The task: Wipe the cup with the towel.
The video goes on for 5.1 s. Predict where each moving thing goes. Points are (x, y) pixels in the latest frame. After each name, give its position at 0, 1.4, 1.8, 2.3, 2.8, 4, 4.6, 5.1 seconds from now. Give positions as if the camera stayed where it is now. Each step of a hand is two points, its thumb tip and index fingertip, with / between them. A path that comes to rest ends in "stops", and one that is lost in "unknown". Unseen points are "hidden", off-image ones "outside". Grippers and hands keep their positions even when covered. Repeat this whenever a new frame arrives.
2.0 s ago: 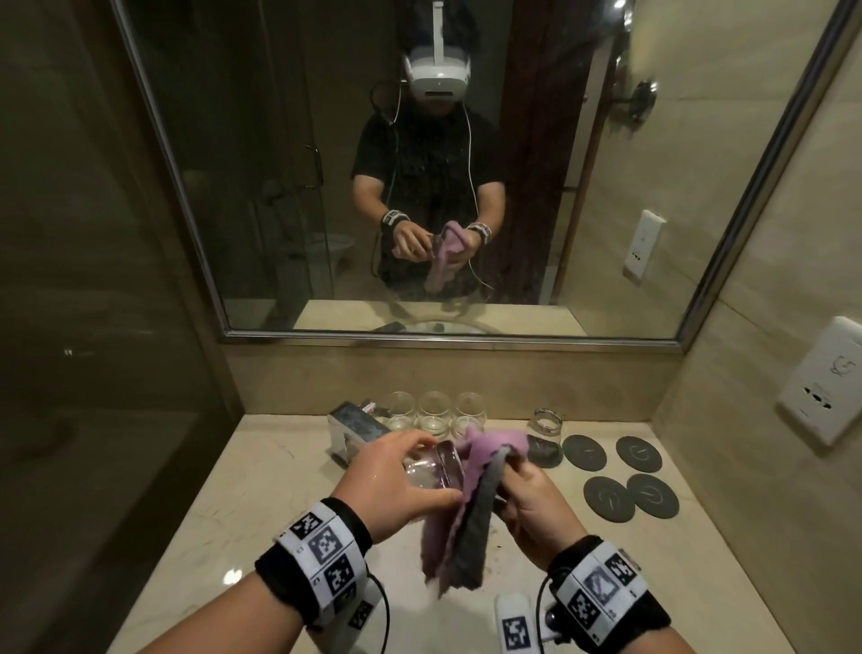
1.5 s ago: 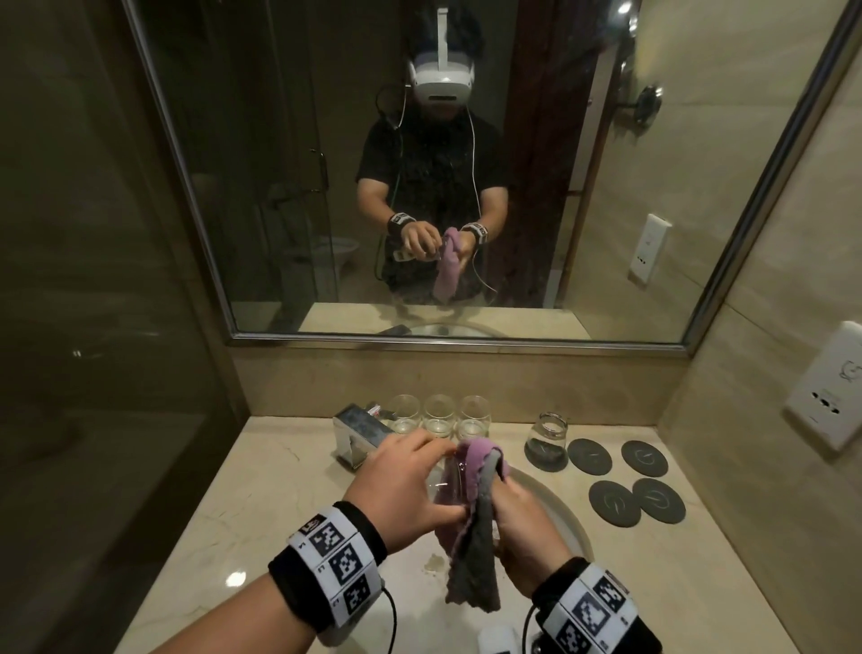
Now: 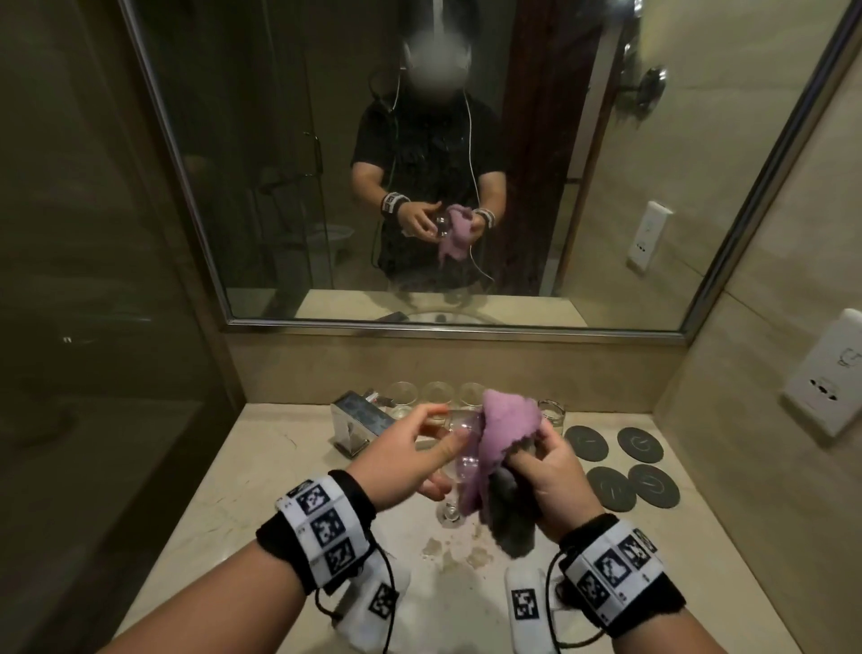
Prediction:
purple and grey towel: (504, 458) (505, 470) (498, 471) (493, 467) (493, 445) (497, 452) (507, 478) (512, 471)
left hand: (470, 436)/(457, 402) (484, 474)/(489, 408) (479, 471)/(486, 410) (475, 441)/(465, 391) (463, 440)/(459, 403) (474, 452)/(463, 403) (483, 483)/(469, 416) (426, 434)/(438, 428)
right hand: (490, 449)/(494, 411) (497, 425)/(475, 417) (489, 419)/(468, 414) (485, 426)/(477, 408) (483, 450)/(485, 408) (496, 413)/(475, 413) (488, 426)/(471, 444) (510, 467)/(500, 452)

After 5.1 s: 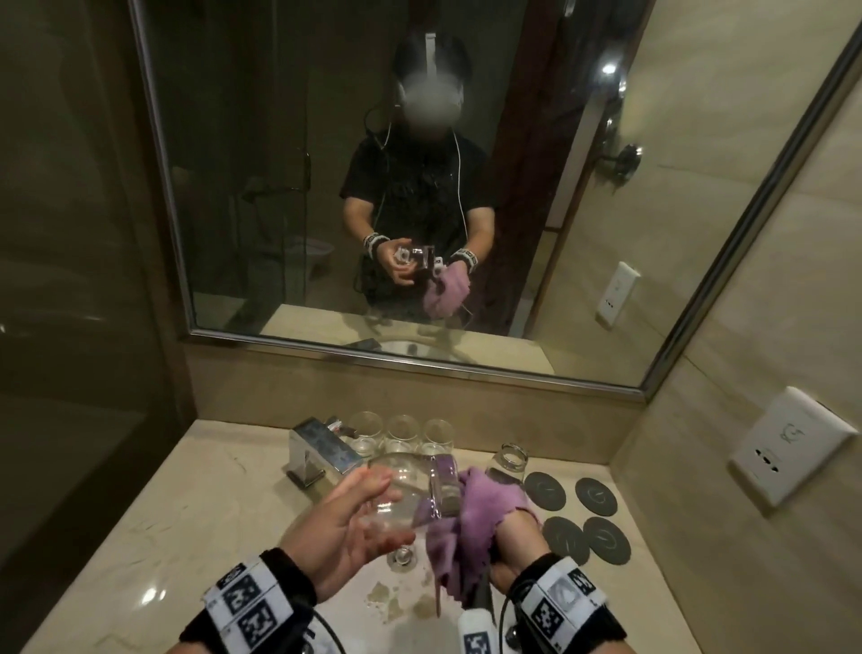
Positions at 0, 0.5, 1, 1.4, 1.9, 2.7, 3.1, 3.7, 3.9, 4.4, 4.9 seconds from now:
purple and grey towel: (474, 519) (426, 544) (446, 511) (462, 514) (465, 515) (460, 523) (438, 519) (349, 557) (349, 542) (359, 495) (373, 492)
clear glass cup: (415, 490) (423, 504) (458, 490) (494, 489) (522, 482) (550, 475) stops
clear glass cup: (436, 437) (436, 437) (436, 437) (436, 437) (436, 437) (436, 437) (436, 437) (437, 441) (440, 449) (426, 469) (456, 423)
left hand: (392, 476)/(404, 469) (400, 502)/(418, 503) (444, 471)/(446, 479) (449, 459)/(469, 477) (441, 462)/(453, 477) (442, 472)/(444, 493) (419, 469)/(424, 489) (317, 511)/(334, 529) (319, 493)/(338, 508) (354, 439)/(360, 461) (363, 433)/(373, 457)
right hand: (472, 515)/(464, 498) (411, 565)/(400, 550) (480, 482)/(468, 475) (507, 485)/(506, 473) (567, 467)/(590, 454) (537, 484)/(555, 454) (474, 456)/(478, 440) (438, 451)/(440, 454) (439, 462)/(440, 466) (438, 483)/(433, 490) (467, 445)/(455, 440)

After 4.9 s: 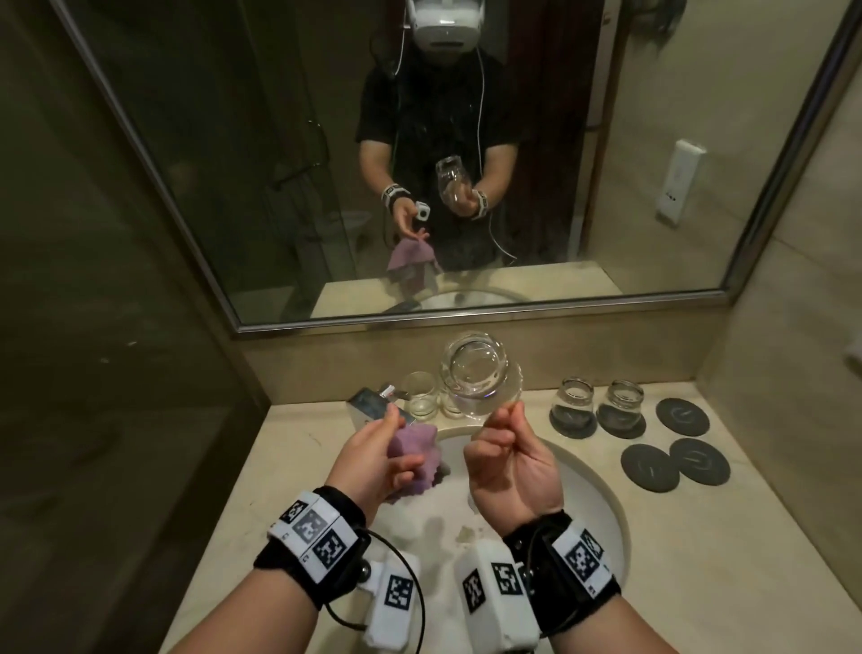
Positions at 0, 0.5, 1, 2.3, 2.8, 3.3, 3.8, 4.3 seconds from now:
purple and grey towel: (416, 456) (428, 455) (460, 463) (530, 481) (486, 461) (523, 455) (535, 419) (550, 427)
clear glass cup: (480, 376) (437, 427) (436, 431) (432, 452) stops
left hand: (394, 401)/(412, 421) (411, 400)/(431, 425) (416, 418)/(440, 426) (424, 432)/(429, 437) (416, 424)/(433, 434) stops
right hand: (495, 398)/(480, 395) (462, 437)/(460, 444) (472, 436)/(463, 450) (515, 427)/(517, 433) (489, 450)/(478, 432) (505, 417)/(500, 434) (534, 383)/(523, 395) (574, 375)/(556, 381)

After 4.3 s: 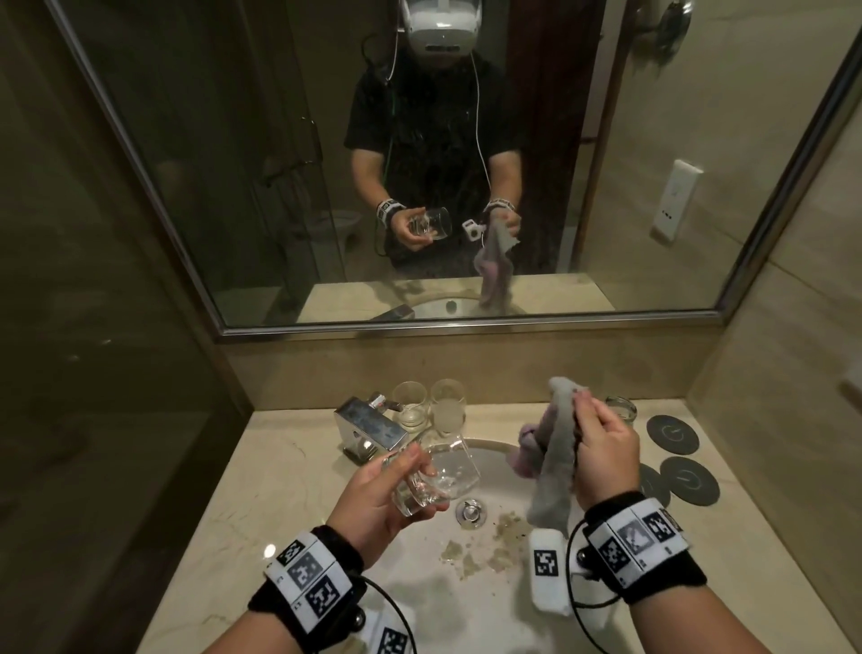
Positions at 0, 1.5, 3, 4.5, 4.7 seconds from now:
purple and grey towel: (551, 449) (459, 454) (459, 505) (486, 457) (494, 467)
clear glass cup: (435, 475) (430, 453) hidden (449, 448) (446, 446)
left hand: (416, 447)/(432, 457) (405, 440)/(430, 443) (437, 476)/(482, 479) (444, 426)/(445, 426) (463, 468)/(455, 416)
right hand: (577, 396)/(557, 401) (464, 420)/(448, 428) (450, 474)/(449, 414) (465, 480)/(457, 474) (467, 466)/(450, 454)

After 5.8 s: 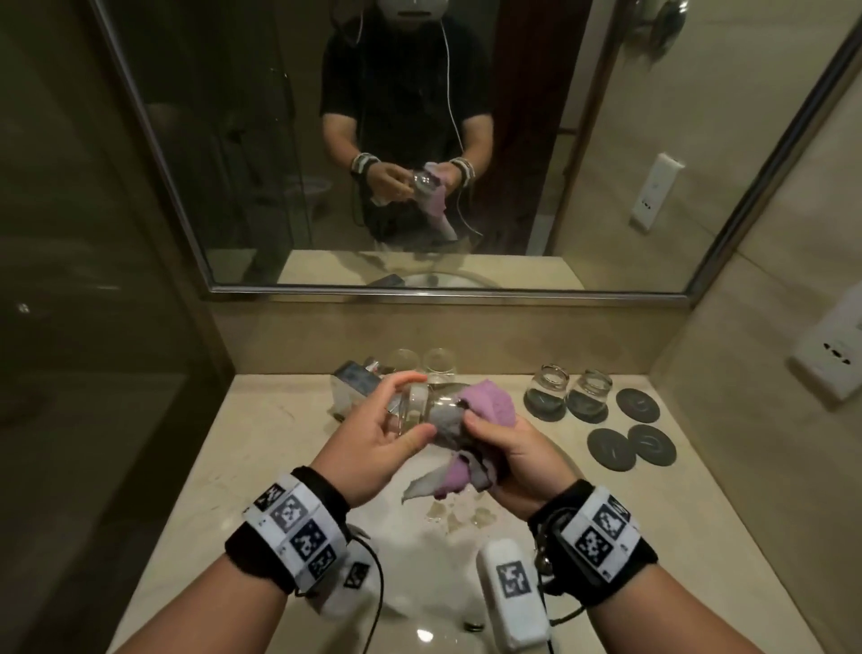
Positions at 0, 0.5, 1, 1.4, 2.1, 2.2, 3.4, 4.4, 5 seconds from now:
purple and grey towel: (474, 432) (525, 419) (522, 414) (542, 422) (559, 427) (561, 449) (570, 428) (563, 426) (572, 438)
clear glass cup: (435, 410) (483, 402) (482, 405) (499, 415) (519, 419) (522, 422) (528, 420) (491, 422) (496, 416)
left hand: (434, 421)/(430, 378) (494, 413)/(474, 370) (482, 392)/(465, 373) (510, 404)/(492, 387) (523, 407)/(502, 390) (534, 434)/(508, 387) (533, 452)/(519, 394) (489, 418)/(479, 395) (495, 411)/(490, 391)
right hand: (455, 414)/(436, 405) (518, 398)/(490, 390) (503, 404)/(481, 401) (523, 406)/(503, 408) (549, 405)/(515, 408) (550, 402)/(526, 399) (561, 425)/(515, 406) (585, 471)/(573, 478) (572, 432)/(554, 399)

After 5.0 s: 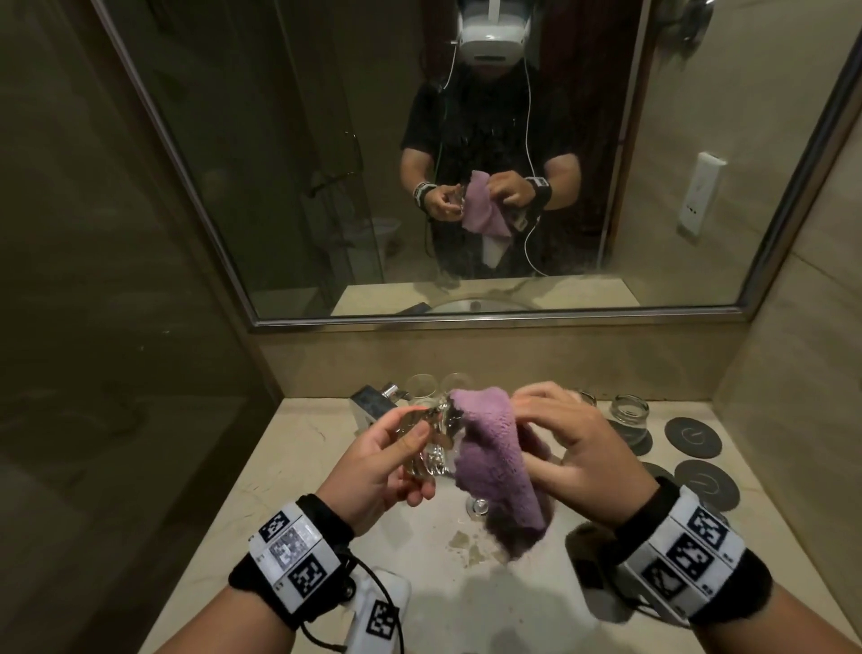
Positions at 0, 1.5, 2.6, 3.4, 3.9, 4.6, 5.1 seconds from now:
purple and grey towel: (498, 461) (507, 463) (505, 465) (496, 468) (488, 459) (485, 464) (479, 463)
clear glass cup: (436, 437) (459, 438) (459, 439) (453, 439) (446, 434) (446, 440) hidden
left hand: (426, 431)/(440, 412) (475, 446)/(476, 414) (472, 448)/(467, 414) (469, 438)/(462, 407) (471, 433)/(469, 406) (448, 407)/(472, 412) (459, 425)/(465, 414)
right hand: (497, 456)/(484, 421) (515, 393)/(470, 402) (511, 405)/(474, 417) (496, 405)/(470, 412) (494, 406)/(478, 408) (491, 416)/(483, 409) (477, 422)/(472, 407)

